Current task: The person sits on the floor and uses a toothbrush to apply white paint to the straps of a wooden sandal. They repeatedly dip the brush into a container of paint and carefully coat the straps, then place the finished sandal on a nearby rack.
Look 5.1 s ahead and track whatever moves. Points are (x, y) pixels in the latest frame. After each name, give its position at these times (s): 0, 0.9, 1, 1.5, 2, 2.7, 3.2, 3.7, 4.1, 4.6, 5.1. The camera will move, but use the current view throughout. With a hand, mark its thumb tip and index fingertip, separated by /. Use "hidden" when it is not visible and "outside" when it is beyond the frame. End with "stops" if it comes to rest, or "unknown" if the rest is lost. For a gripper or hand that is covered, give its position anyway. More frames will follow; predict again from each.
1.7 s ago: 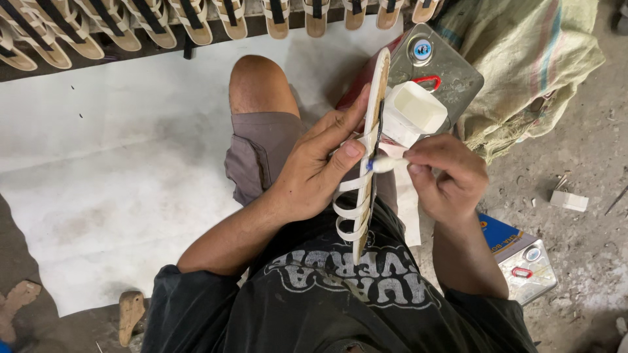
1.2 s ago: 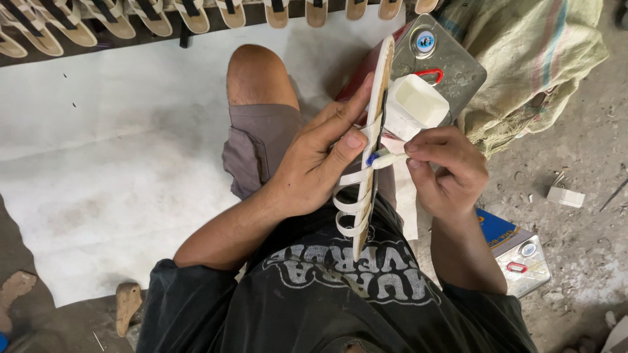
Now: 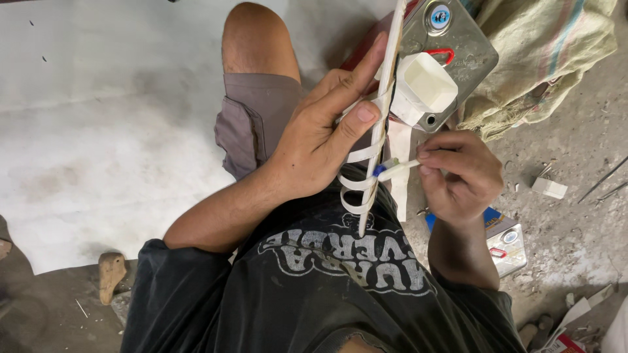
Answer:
toothbrush with blue bristles: (416, 163) (474, 116) (463, 139) (412, 163) (414, 168) (417, 190) (468, 110) (535, 104) (518, 90) (463, 121) (454, 125)
white strappy sandal with tan sole: (383, 113) (364, 127) (360, 124) (374, 131) (376, 134) (372, 126) (369, 129) (410, 125) (405, 120) hidden hidden
left hand: (376, 111)/(373, 53) (335, 121)/(357, 97) (343, 134)/(354, 93) (365, 171)/(363, 80) (367, 174)/(363, 87) (360, 162)/(353, 75) (384, 177)/(352, 81) (350, 188)/(335, 165) (350, 138)/(360, 58) unknown
right hand: (420, 157)/(425, 153) (468, 117)/(469, 111) (463, 142)/(463, 128) (415, 165)/(416, 160) (419, 170)/(420, 164) (421, 192)/(420, 184) (459, 145)/(425, 115) (482, 123)/(481, 116) (445, 115)/(468, 110) (427, 121)/(444, 120) (421, 126)/(436, 126)

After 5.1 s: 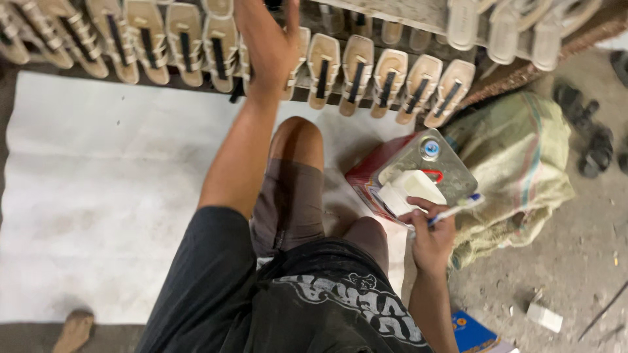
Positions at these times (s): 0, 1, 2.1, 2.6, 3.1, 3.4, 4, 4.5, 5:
toothbrush with blue bristles: (444, 214) (440, 194) (453, 213) (453, 225) (407, 232) (412, 242) (412, 247) stops
white strappy sandal with tan sole: hidden (441, 157) (368, 207) (369, 187) (390, 199) (390, 199) (393, 204) (396, 215) (397, 218)
left hand: outside (384, 212)/(390, 223) (354, 198)/(357, 173) (370, 221)/(359, 172) (381, 252)/(384, 220) (383, 251)/(383, 217) (384, 250)/(387, 210) (389, 254)/(394, 208) (391, 252)/(396, 198)
right hand: (418, 212)/(429, 213) (414, 213)/(419, 191) (445, 210)/(455, 206) (455, 227)/(451, 218) (408, 238)/(411, 228) (410, 243)/(414, 236) (411, 249)/(414, 241) (415, 247)/(419, 240) (408, 250)/(414, 242)

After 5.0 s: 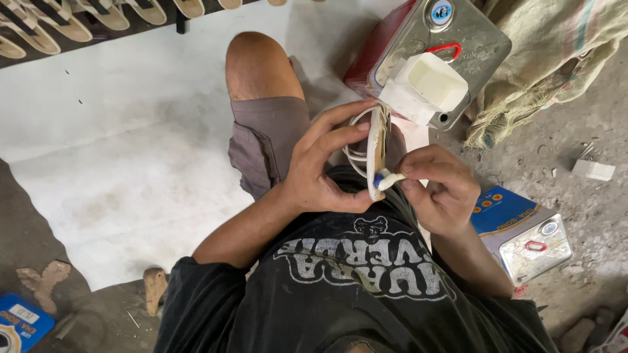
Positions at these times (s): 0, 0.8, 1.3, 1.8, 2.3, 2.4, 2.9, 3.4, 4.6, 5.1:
toothbrush with blue bristles: (407, 176) (413, 154) (422, 120) (411, 136) (428, 102) (424, 120) (478, 81) (469, 127) (418, 146) (423, 153)
white strappy sandal with tan sole: (377, 149) (383, 149) (381, 163) (369, 162) (364, 173) (360, 172) (350, 176) (343, 150) (372, 180) (379, 179)
left hand: (381, 190)/(366, 126) (380, 188)/(372, 105) (361, 150)/(378, 77) (340, 119)/(370, 68) (327, 121)/(376, 105) (315, 114)/(372, 113) (326, 129)/(353, 122) (316, 112)/(343, 88) (361, 153)/(369, 104) (376, 193)/(371, 100)
right hand: (405, 180)/(410, 169) (414, 157)/(419, 149) (421, 122)/(430, 113) (412, 136)/(418, 130) (431, 109)/(433, 98) (426, 123)/(426, 114) (466, 71)/(464, 63) (462, 125)/(458, 117) (419, 146)/(421, 140) (424, 149)/(429, 145)

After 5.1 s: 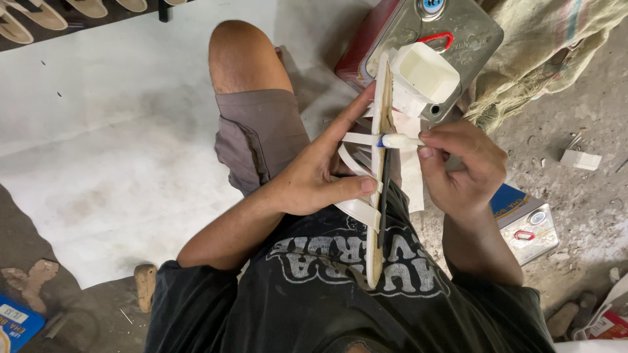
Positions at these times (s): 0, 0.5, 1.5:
toothbrush with blue bristles: (422, 143) (420, 160) (411, 131)
white strappy sandal with tan sole: (378, 170) (376, 145) (364, 146)
left hand: (376, 185)/(369, 88) (372, 179)/(348, 81) (350, 171)/(347, 87)
right hand: (423, 140)/(428, 135) (420, 157)/(425, 155) (413, 139)/(416, 131)

